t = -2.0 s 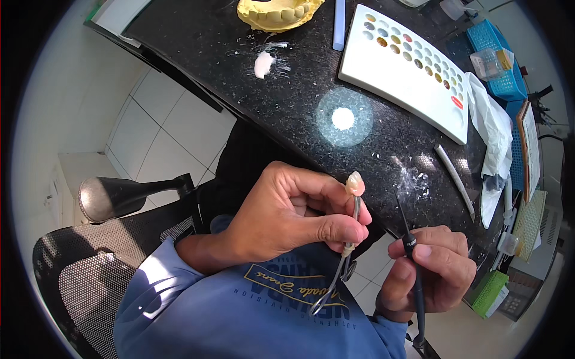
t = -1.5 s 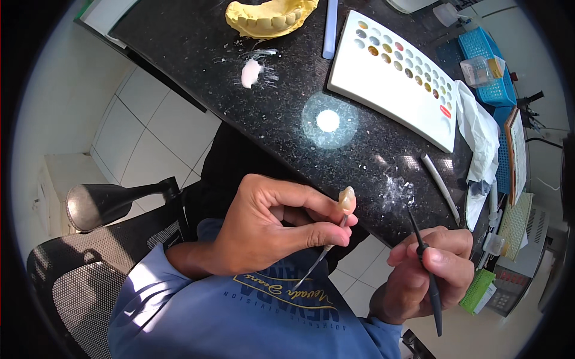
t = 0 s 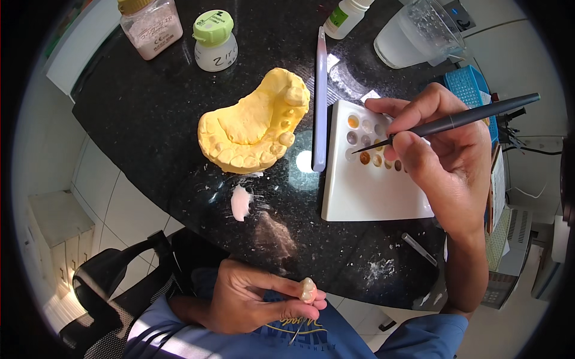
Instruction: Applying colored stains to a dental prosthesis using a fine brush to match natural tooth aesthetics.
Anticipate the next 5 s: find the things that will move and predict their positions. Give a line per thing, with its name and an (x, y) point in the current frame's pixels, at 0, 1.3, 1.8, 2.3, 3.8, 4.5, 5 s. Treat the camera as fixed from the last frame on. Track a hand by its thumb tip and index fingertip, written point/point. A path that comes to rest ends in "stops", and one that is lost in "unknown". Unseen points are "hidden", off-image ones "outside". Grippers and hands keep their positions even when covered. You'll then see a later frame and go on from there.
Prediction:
fine dark-handled brush: (447, 122) (360, 334) (359, 335) (359, 334) (359, 334) (360, 334) (356, 329)
metal locking forceps: (299, 328) (291, 308) (289, 310) (290, 310) hidden (294, 315) (294, 317)
dental prosthesis with pink gum: (308, 290) (317, 273) (316, 275) (316, 275) hidden (314, 272) (315, 269)
left hand: (312, 312)/(311, 300) (309, 300)/(311, 284) stops
right hand: (407, 140)/(396, 141) (339, 331)/(364, 327) (335, 334)/(361, 331) (336, 331)/(362, 327) (336, 330)/(362, 328) (342, 331)/(363, 329) (337, 327)/(361, 325)

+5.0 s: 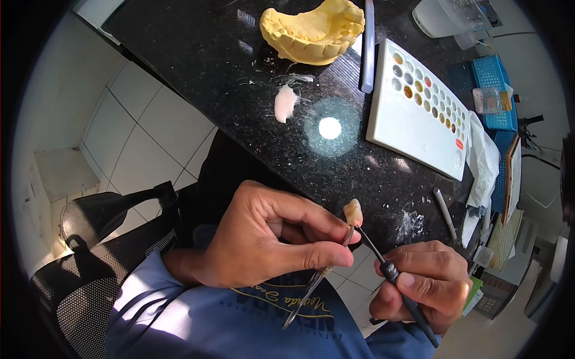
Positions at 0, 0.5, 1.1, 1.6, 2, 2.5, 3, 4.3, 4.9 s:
fine dark-handled brush: (398, 285) (398, 285) (398, 284) (397, 281) (423, 294) (450, 287) (451, 271) (456, 285) (453, 291)
metal locking forceps: (322, 272) (321, 272) (323, 271) (323, 268) (332, 259) (335, 245) (332, 246) (360, 239) (324, 242)
dental prosthesis with pink gum: (353, 213) (353, 213) (352, 212) (351, 211) (356, 214) (349, 207) (348, 206) (380, 239) (331, 202)
left hand: (345, 259)/(349, 236) (344, 260)/(348, 237) (342, 258)/(348, 237) (339, 258)/(346, 234) (340, 253)/(350, 232) (338, 239)/(348, 220) (336, 241)/(345, 221) (333, 241)/(358, 231) (330, 233)/(338, 206)
right hand: (371, 285)/(407, 277) (372, 284)/(408, 280) (373, 281)/(406, 278) (375, 272)/(403, 273) (391, 293)/(425, 286) (439, 280)/(454, 266) (441, 259)/(455, 245) (453, 288)/(459, 260) (448, 289)/(455, 263)

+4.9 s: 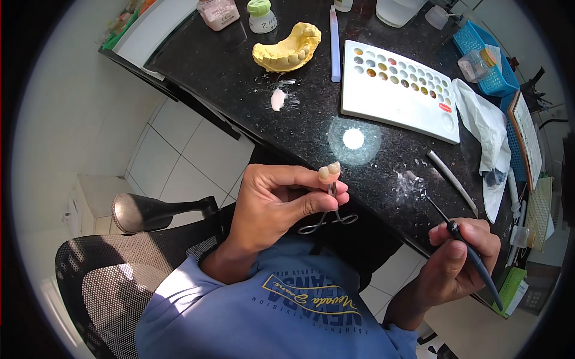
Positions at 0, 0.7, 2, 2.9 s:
fine dark-handled brush: (469, 250) (450, 258) (360, 243) (414, 226)
metal locking forceps: (329, 210) (328, 214) (340, 228) (338, 215)
dental prosthesis with pink gum: (330, 173) (325, 171) (323, 185) (318, 188)
left hand: (334, 203)/(336, 175) (331, 203)/(331, 181) (335, 218)/(335, 195) (335, 220)/(333, 199)
right hand: (460, 245)/(466, 221) (435, 246)/(456, 234) (344, 246)/(364, 233) (384, 241)/(416, 213)

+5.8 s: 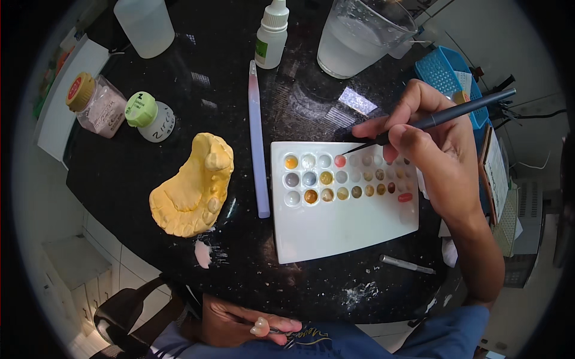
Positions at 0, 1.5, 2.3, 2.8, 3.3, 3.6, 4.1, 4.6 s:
fine dark-handled brush: (429, 121) (438, 139) outside outside (316, 358) (316, 358) outside outside
metal locking forceps: (276, 332) (271, 346) (293, 335) stops
dental prosthesis with pink gum: (260, 327) (256, 344) (271, 302) (273, 300) (274, 301) stops
left hand: (270, 313)/(279, 309) (282, 302)/(293, 298) (290, 330)/(286, 317) (291, 326)/(287, 312) (291, 329)/(287, 313) (293, 328)/(289, 313) (290, 330)/(287, 316) (288, 330)/(287, 318)
right hand: (401, 123)/(404, 133) (408, 146)/(411, 148) (311, 357)/outside (304, 358)/outside (304, 355)/outside (303, 357)/outside (303, 358)/outside (297, 358)/outside

